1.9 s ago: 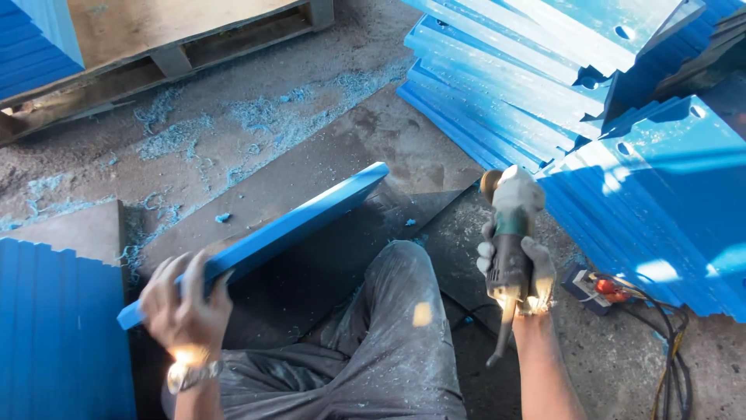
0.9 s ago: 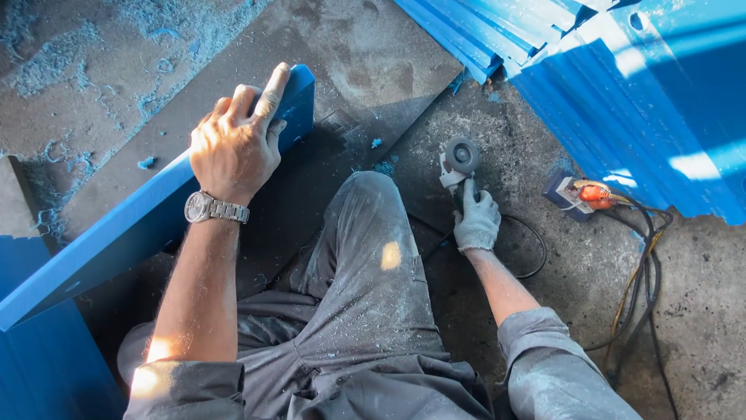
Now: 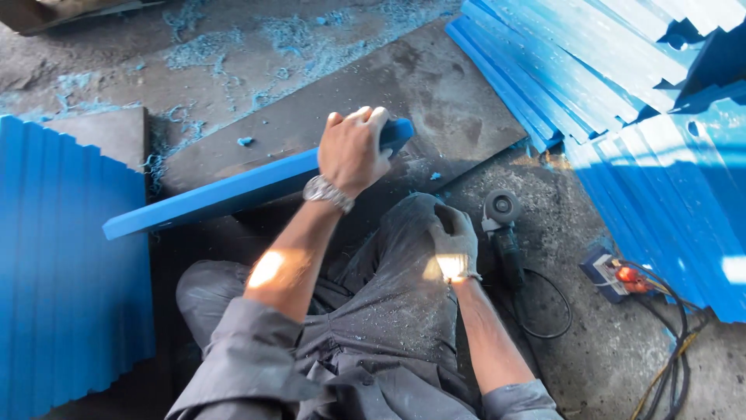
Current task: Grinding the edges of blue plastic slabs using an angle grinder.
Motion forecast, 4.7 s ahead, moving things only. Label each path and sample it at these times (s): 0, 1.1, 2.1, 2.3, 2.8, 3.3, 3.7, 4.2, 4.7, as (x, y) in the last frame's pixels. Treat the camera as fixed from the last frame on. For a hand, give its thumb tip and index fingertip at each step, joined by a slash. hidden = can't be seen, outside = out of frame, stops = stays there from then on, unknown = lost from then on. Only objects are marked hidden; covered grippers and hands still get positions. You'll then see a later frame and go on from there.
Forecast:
blue plastic slab with corner holes: (256, 190) (278, 172) (293, 118) (278, 123) (157, 146) (222, 211) (244, 272) (136, 305) outside
left hand: (386, 155)/(383, 126) (230, 204)/(193, 178) (199, 107)/(171, 85) (198, 127)/(160, 101) (237, 162)/(186, 133) (144, 231)/(115, 195) (138, 312)/(105, 319) outside outside
right hand: (434, 221)/(443, 205) (435, 113)/(435, 115) (469, 50)/(437, 69) (463, 60)/(437, 77) (300, 132)/(273, 116) (364, 150)/(365, 158) (363, 194)/(379, 201) (308, 138)/(321, 139) (87, 141)/(136, 144)

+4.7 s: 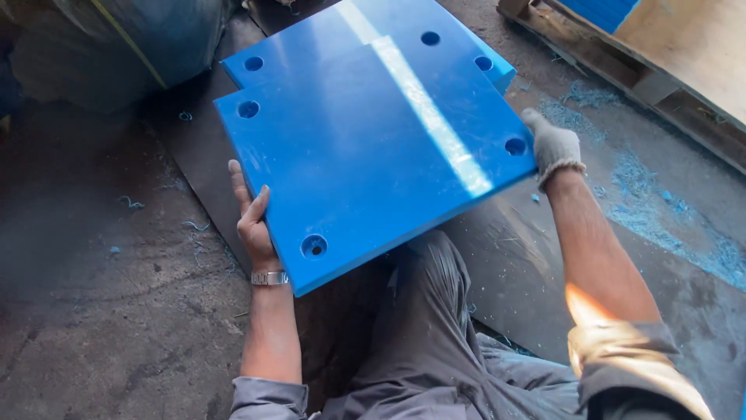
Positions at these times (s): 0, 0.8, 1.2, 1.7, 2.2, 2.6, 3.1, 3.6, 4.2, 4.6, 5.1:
blue plastic slab with corner holes: (375, 157) (377, 79) (413, 69) stops
blue plastic slab with corner holes: hidden hidden hidden outside outside outside outside outside outside (670, 390) (638, 344)
left hand: (259, 187)/(231, 159) (294, 100)/(255, 88) (378, 138)/(349, 98) outside outside outside outside outside outside/(597, 404) (502, 303)/(492, 279) (544, 324)/(546, 300)
right hand: (521, 116)/(526, 143) (506, 49)/(525, 46) (528, 149)/(540, 143) outside outside outside outside outside outside outside outside/(688, 412)

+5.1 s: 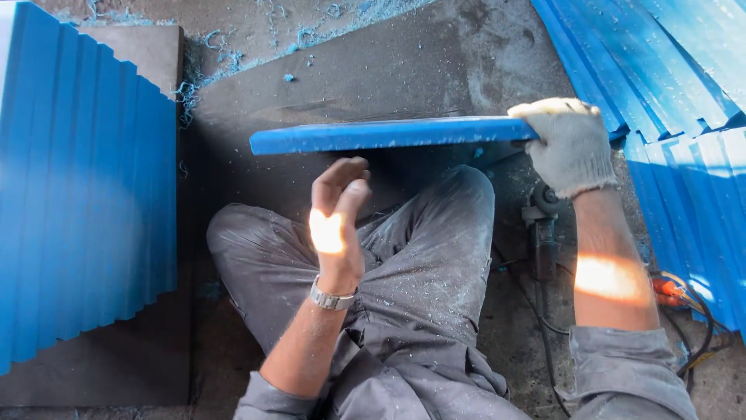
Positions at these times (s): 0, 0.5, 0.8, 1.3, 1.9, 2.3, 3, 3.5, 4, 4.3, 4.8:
angle grinder: (543, 228) (543, 228) (559, 222) (552, 228) (617, 200) (676, 198) (657, 186) (605, 179) (632, 186) (538, 185) (539, 180)
blue plastic slab with corner holes: (396, 134) (430, 114) (464, 104) (470, 96) (473, 109) (485, 115) (485, 118) (480, 115) (472, 113) (470, 117) (439, 123)
left hand: (348, 185)/(335, 160) (426, 139)/(405, 114) (438, 135)/(414, 114) (437, 134)/(415, 104) (437, 143)/(412, 118) (437, 145)/(414, 125) (432, 150)/(413, 127) (433, 152)/(412, 127) (430, 152)/(410, 127) (430, 150)/(410, 127) (350, 152)/(321, 133)
right hand: (528, 144)/(512, 118) (521, 183)/(555, 161) (530, 252)/(570, 256) (523, 249)/(557, 254) (586, 244)/(561, 210) (631, 235)/(602, 197) (608, 199)/(593, 186) (547, 207)/(543, 190) (586, 208)/(574, 194) (488, 219)/(488, 201) (504, 198)/(503, 188)

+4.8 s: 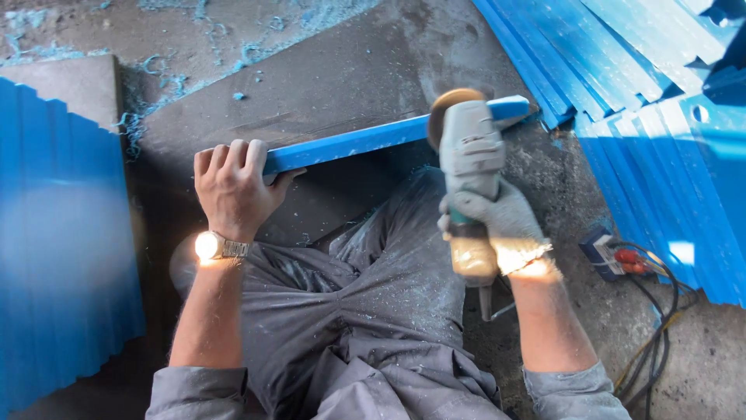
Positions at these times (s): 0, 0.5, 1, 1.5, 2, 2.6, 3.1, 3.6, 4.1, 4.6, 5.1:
angle grinder: (469, 187) (466, 183) (342, 210) (323, 216) (322, 219) (313, 223) (319, 223) (554, 188) (310, 281) (244, 286) (303, 271)
blue plastic slab with corner holes: (361, 141) (350, 137) (359, 140) (356, 134) (350, 134) (351, 134) (360, 139) (348, 150) (375, 147) stops
left hand: (297, 171)/(261, 156) (257, 172)/(194, 152) (257, 175)/(214, 160) (254, 174)/(210, 158) (250, 175)/(206, 159) (254, 176)/(207, 159) (253, 176)/(214, 158) (246, 184)/(220, 165) (257, 189)/(226, 170) (254, 191)/(226, 174) (264, 193)/(230, 173)
right hand: (455, 198)/(455, 187) (455, 187)/(449, 170) (323, 235)/(334, 214) (305, 243)/(316, 220) (298, 239)/(310, 219) (291, 239)/(300, 223) (303, 244)/(311, 226) (562, 179)/(537, 171) (313, 306)/(303, 272) (223, 290)/(230, 270) (291, 274)/(294, 249)

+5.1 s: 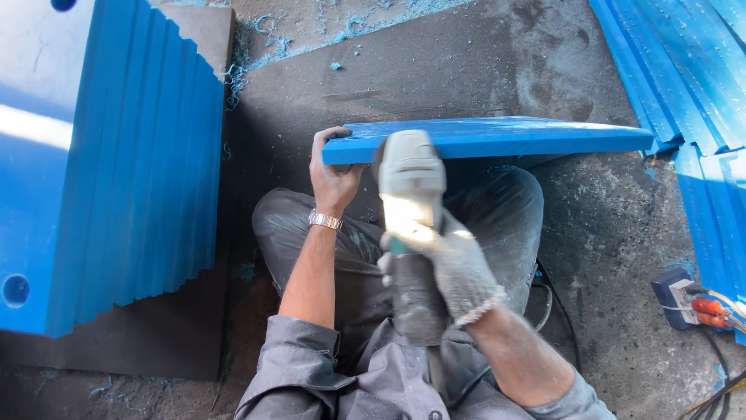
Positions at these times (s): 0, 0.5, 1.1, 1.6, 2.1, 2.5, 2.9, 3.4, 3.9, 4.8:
angle grinder: (411, 231) (525, 227) (698, 265) (685, 266) (696, 272) (678, 246) (678, 199) (672, 201) (677, 199) (571, 211)
blue plastic slab with corner holes: (484, 138) (474, 147) (525, 113) (482, 96) (579, 37) (469, 86) (463, 120) (462, 126) stops
left hand: (366, 157)/(345, 132) (370, 160)/(349, 134) (477, 120)/(474, 86) (614, 94)/(629, 69) (501, 19)/outside (383, 115)/(368, 88) (382, 150)/(362, 122) (384, 152)/(358, 125) (385, 153)/(360, 126) (386, 158)/(361, 134)
right hand: (405, 229)/(403, 210) (521, 229)/(509, 211) (716, 267)/(680, 242) (708, 270)/(666, 244) (701, 279)/(669, 248) (684, 260)/(649, 233) (665, 234)/(635, 212) (675, 217)/(638, 196) (684, 206)/(644, 190) (560, 231)/(552, 203)

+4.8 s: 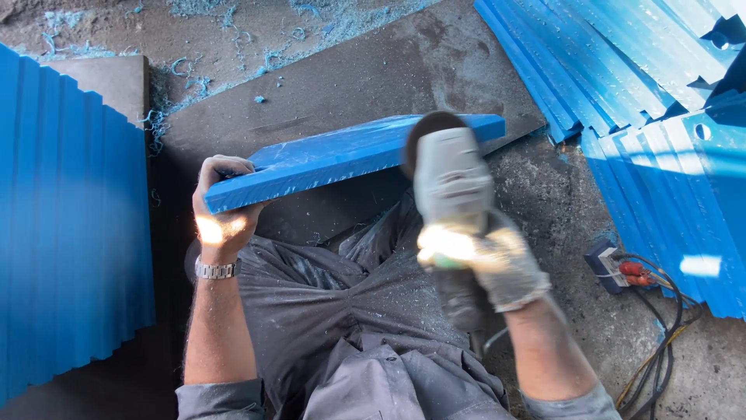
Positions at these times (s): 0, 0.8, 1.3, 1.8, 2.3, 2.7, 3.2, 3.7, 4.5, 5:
angle grinder: (452, 222) (344, 247) (384, 243) (387, 244) (314, 258) (279, 269) (296, 301) (391, 278) (493, 242) (549, 239)
blue plastic slab with corner holes: (353, 155) (362, 152) (357, 155) (355, 156) (349, 155) (347, 159) (353, 157) (356, 158) (358, 159) (362, 123)
left hand: (279, 194)/(246, 174) (278, 198)/(242, 174) (278, 198)/(238, 172) (281, 198)/(240, 171) (274, 194)/(235, 170) (274, 195)/(236, 169) (274, 197)/(241, 172) (279, 198)/(242, 176) (280, 196)/(247, 174) (353, 140)/(343, 92)
right hand: (443, 243)/(438, 216) (330, 274)/(330, 236) (356, 270)/(355, 229) (361, 268)/(357, 228) (298, 283)/(301, 252) (264, 291)/(273, 261) (283, 310)/(280, 279) (388, 273)/(373, 258) (505, 242)/(473, 217) (566, 230)/(535, 220)

